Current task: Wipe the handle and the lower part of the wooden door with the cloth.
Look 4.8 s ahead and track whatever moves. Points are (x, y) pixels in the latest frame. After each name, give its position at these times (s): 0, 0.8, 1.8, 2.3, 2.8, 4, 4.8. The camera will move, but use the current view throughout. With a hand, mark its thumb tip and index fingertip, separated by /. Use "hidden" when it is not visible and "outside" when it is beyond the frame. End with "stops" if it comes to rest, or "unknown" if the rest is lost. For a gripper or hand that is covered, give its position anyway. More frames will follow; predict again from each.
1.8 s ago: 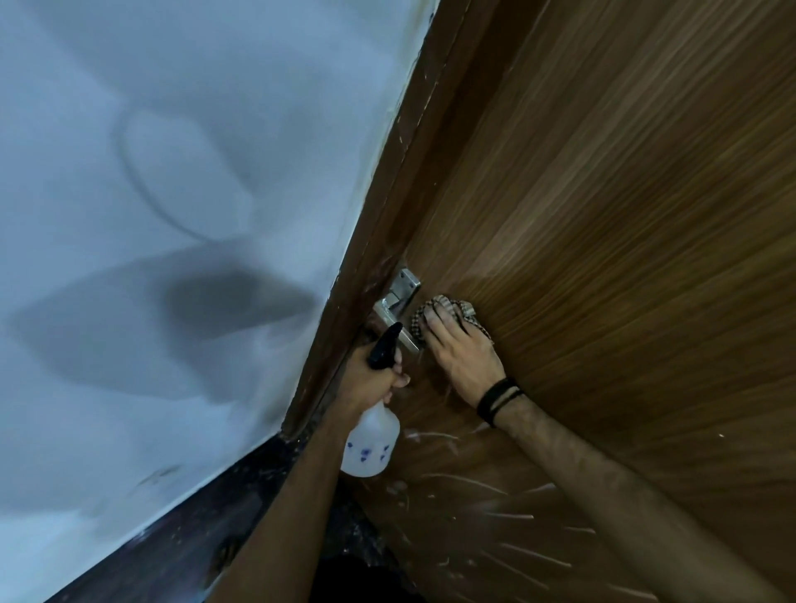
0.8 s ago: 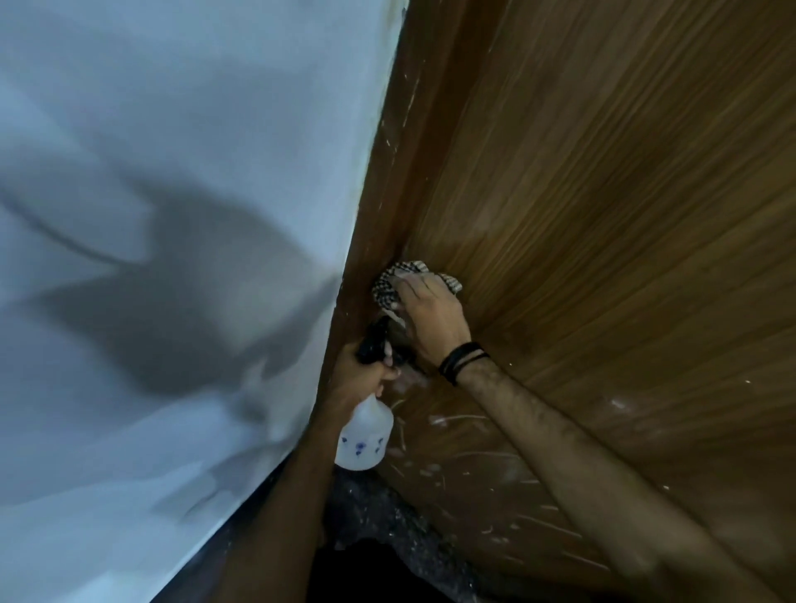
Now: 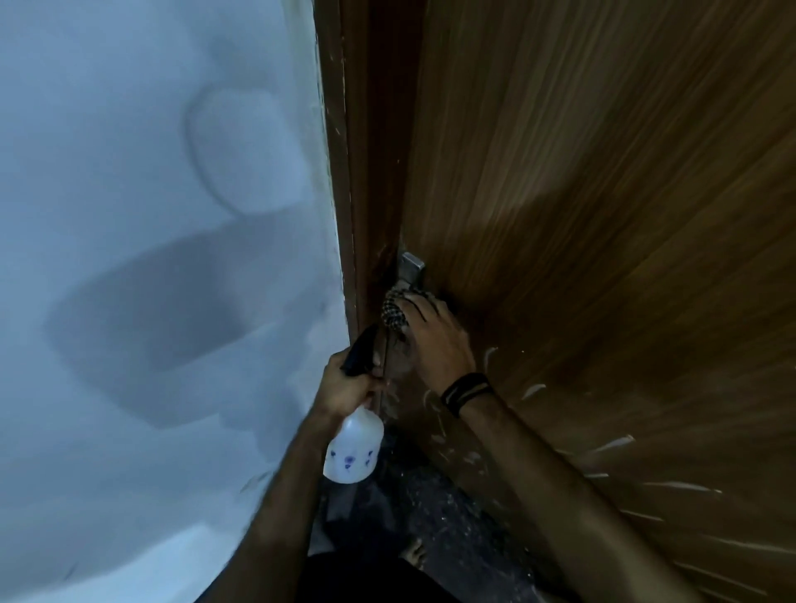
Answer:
white spray bottle with black trigger: (356, 426) (334, 386) (337, 387) (332, 393) (328, 399) (333, 392) (334, 388)
black-and-white checkered cloth: (403, 307) (406, 301) (403, 305) (403, 304) (412, 335) (400, 309) (409, 317)
left hand: (380, 387)/(382, 360) (374, 357)/(369, 343) (375, 356)/(375, 337) (371, 367)/(369, 351) (366, 371)/(365, 354) (371, 364)/(368, 348) (370, 359)/(368, 343)
right hand: (411, 328)/(402, 300) (406, 303)/(420, 295) (385, 313)/(406, 298) (395, 307)/(415, 294) (423, 316)/(428, 314) (400, 288)/(420, 303) (424, 331)/(424, 291)

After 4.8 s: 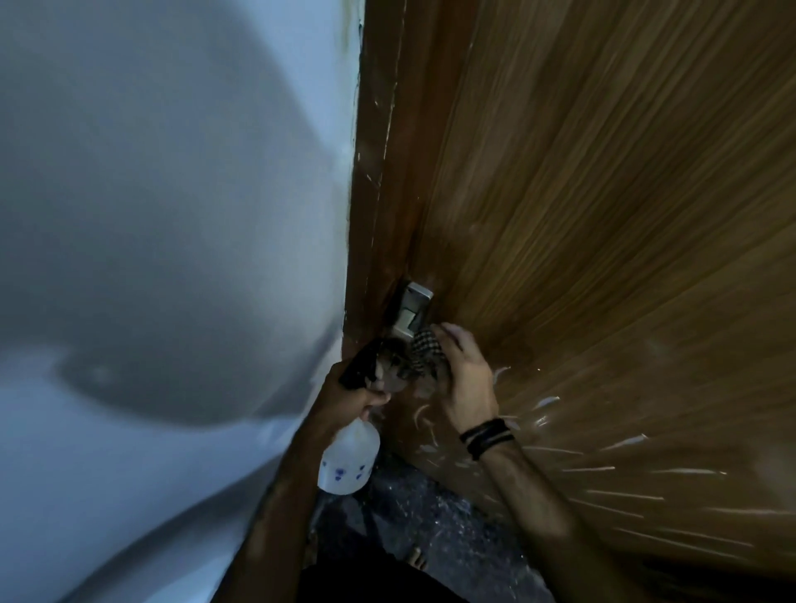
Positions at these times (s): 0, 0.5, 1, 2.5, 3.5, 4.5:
white spray bottle with black trigger: (352, 438) (363, 440) (411, 478) (361, 448) (356, 447) (364, 457)
black-and-white checkered cloth: (423, 349) (431, 336) (517, 456) (439, 351) (415, 344) (442, 363)
left hand: (384, 398)/(381, 383) (398, 401)/(391, 394) (456, 448)/(445, 441) (404, 421)/(404, 402) (398, 417)/(404, 388) (403, 431)/(407, 413)
right hand: (440, 362)/(436, 321) (437, 342)/(438, 318) (546, 456)/(539, 458) (443, 362)/(439, 360) (421, 356)/(420, 354) (450, 368)/(445, 369)

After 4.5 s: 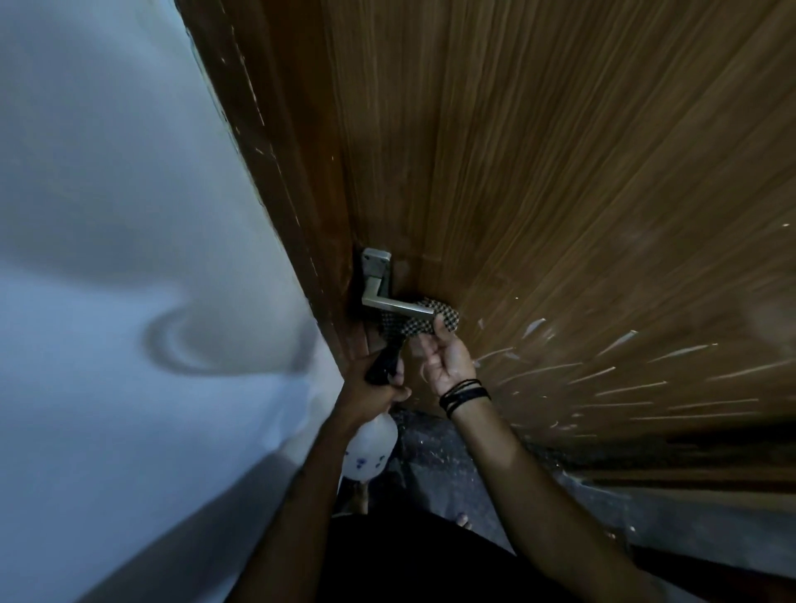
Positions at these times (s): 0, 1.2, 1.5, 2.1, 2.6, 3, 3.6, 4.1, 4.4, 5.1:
white spray bottle with black trigger: (372, 430) (418, 427) (429, 432) (443, 476) (460, 446) (468, 436) (469, 442) (497, 447) (500, 445) (523, 456)
black-and-white checkered cloth: (425, 318) (487, 321) (496, 312) (487, 318) (530, 383) (544, 357) (532, 340) (564, 324) (560, 332) (625, 394)
left hand: (403, 394)/(401, 378) (451, 393)/(449, 381) (460, 396)/(459, 386) (469, 435)/(474, 413) (498, 415)/(500, 398) (505, 410)/(500, 396) (495, 406)/(500, 390) (525, 410)/(526, 403) (528, 413)/(531, 400) (561, 430)/(563, 417)
right hand: (434, 321)/(430, 323) (489, 319)/(488, 323) (497, 309)/(507, 309) (489, 308)/(492, 314) (529, 377)/(528, 381) (547, 352)/(543, 356) (534, 333)/(534, 334) (573, 316)/(566, 318) (566, 327)/(562, 328) (626, 387)/(623, 388)

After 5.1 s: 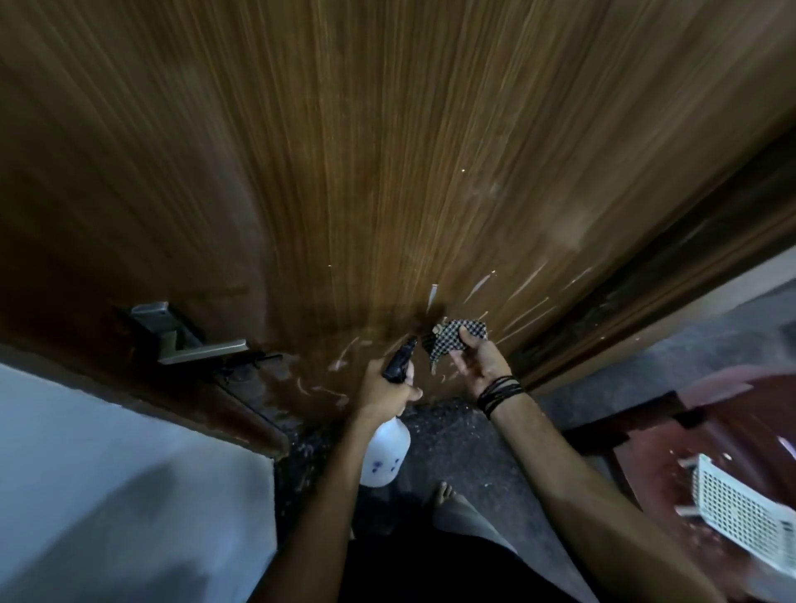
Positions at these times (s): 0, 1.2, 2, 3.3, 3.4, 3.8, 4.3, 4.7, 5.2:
white spray bottle with black trigger: (387, 434) (449, 441) (462, 397) (505, 387) (515, 384) (552, 373) (562, 371) (555, 359) (536, 369)
black-and-white checkered cloth: (456, 337) (441, 301) (485, 303) (549, 277) (549, 279) (569, 283) (579, 298) (592, 271) (603, 250)
left hand: (412, 394)/(406, 384) (460, 400)/(454, 387) (482, 359)/(479, 349) (522, 352)/(526, 339) (533, 350)/(537, 337) (567, 337)/(571, 325) (574, 337)/(579, 320) (565, 326)/(572, 310) (547, 333)/(552, 319)
right hand: (454, 331)/(455, 333) (451, 295)/(447, 298) (482, 298)/(487, 298) (554, 270)/(558, 272) (551, 274)/(553, 273) (575, 278)/(571, 282) (584, 286)/(579, 295) (594, 265)/(593, 266) (589, 252)/(612, 252)

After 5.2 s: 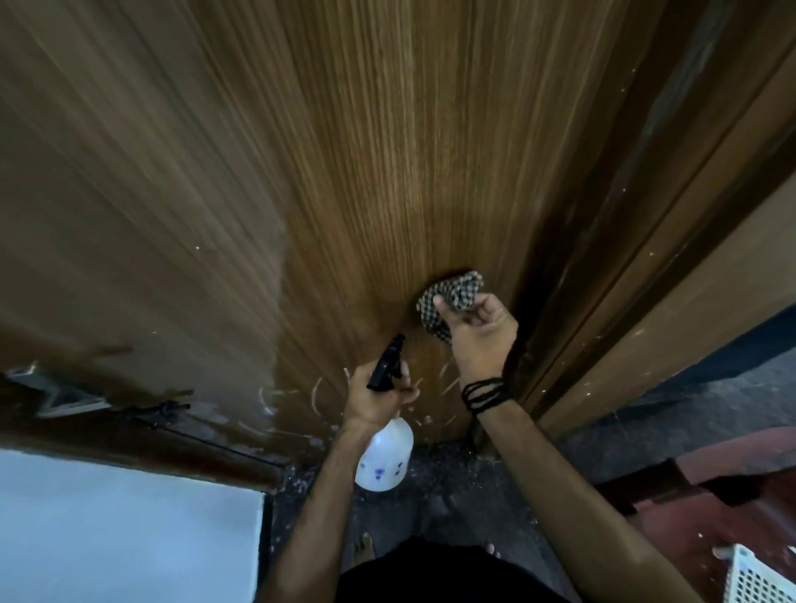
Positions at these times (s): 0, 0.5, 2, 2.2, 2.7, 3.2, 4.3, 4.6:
white spray bottle with black trigger: (386, 434) (378, 434) (340, 420) (296, 409) (185, 447) (139, 501) outside outside
black-and-white checkered cloth: (449, 301) (426, 317) (413, 251) (361, 251) (227, 233) (144, 276) outside outside
left hand: (412, 391)/(408, 378) (404, 393)/(400, 380) (366, 370)/(355, 356) (317, 354)/(305, 342) (207, 382)/(186, 375) (158, 437)/(139, 430) outside (0, 448)/outside
right hand: (437, 303)/(456, 304) (414, 321)/(432, 322) (388, 267)/(396, 235) (339, 270)/(326, 233) (212, 264)/(170, 215) (145, 304)/(84, 269) outside (25, 359)/outside

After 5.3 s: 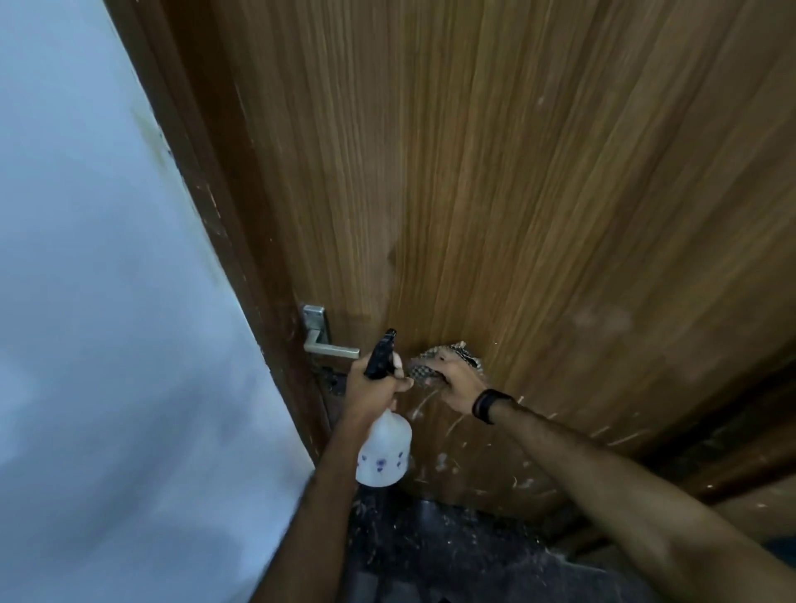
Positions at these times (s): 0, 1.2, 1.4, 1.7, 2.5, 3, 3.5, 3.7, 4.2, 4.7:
white spray bottle with black trigger: (384, 429) (460, 253) (418, 168) (367, 149) outside outside outside outside outside outside
black-and-white checkered cloth: (445, 362) (568, 57) outside outside outside outside outside hidden outside hidden
left hand: (405, 387)/(402, 372) (509, 172)/(508, 144) (469, 73)/(466, 38) (414, 37)/(406, 10) outside outside outside unknown
right hand: (430, 376)/(416, 360) (558, 86)/(535, 13) outside outside outside outside unknown

